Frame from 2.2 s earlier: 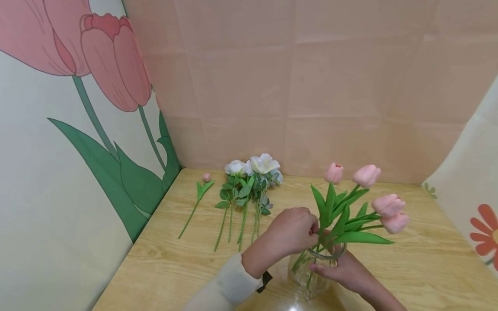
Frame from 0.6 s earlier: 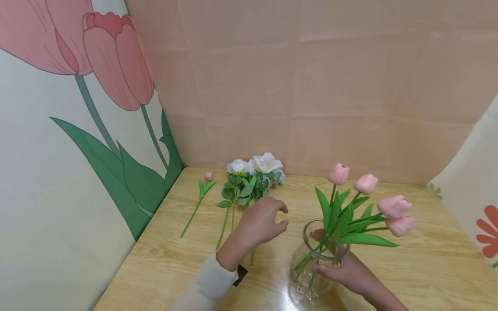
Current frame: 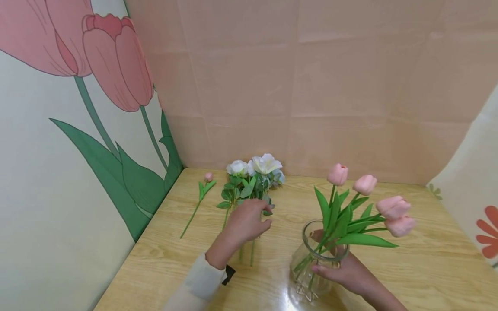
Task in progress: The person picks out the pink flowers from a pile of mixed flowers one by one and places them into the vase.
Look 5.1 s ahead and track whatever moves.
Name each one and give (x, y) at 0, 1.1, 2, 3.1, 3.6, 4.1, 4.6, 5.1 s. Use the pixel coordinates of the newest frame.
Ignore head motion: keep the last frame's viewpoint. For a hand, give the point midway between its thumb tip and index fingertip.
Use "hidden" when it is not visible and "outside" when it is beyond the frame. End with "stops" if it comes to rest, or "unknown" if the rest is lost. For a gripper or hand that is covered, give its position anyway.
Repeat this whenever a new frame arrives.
left hand: (284, 217) (262, 214) (246, 210) (230, 209) (223, 208) (219, 208) (216, 207) (213, 207)

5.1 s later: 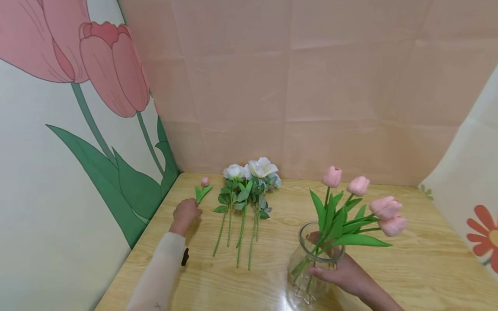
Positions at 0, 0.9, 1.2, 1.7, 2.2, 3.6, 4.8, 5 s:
pink tulip with green leaves: (196, 206) (195, 206) (196, 206) (196, 202) (200, 194) (225, 191) (250, 196) (255, 196)
left hand: (210, 211) (207, 212) (206, 212) (209, 208) (213, 199) (238, 199) (262, 202) (267, 203)

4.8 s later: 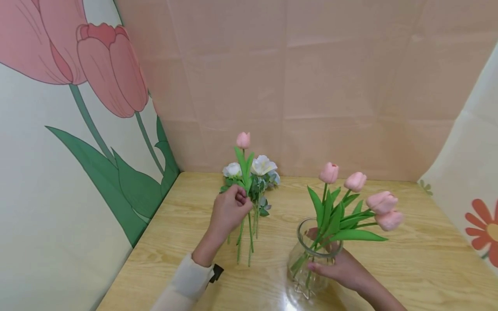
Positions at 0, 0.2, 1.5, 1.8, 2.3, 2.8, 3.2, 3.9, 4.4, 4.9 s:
pink tulip with green leaves: (247, 194) (253, 194) (274, 191) (278, 190) (280, 185) (284, 176) (292, 180) (303, 196) (305, 206) (306, 217)
left hand: (261, 200) (266, 200) (287, 201) (292, 200) (295, 193) (299, 183) (305, 186) (316, 202) (318, 210) (319, 221)

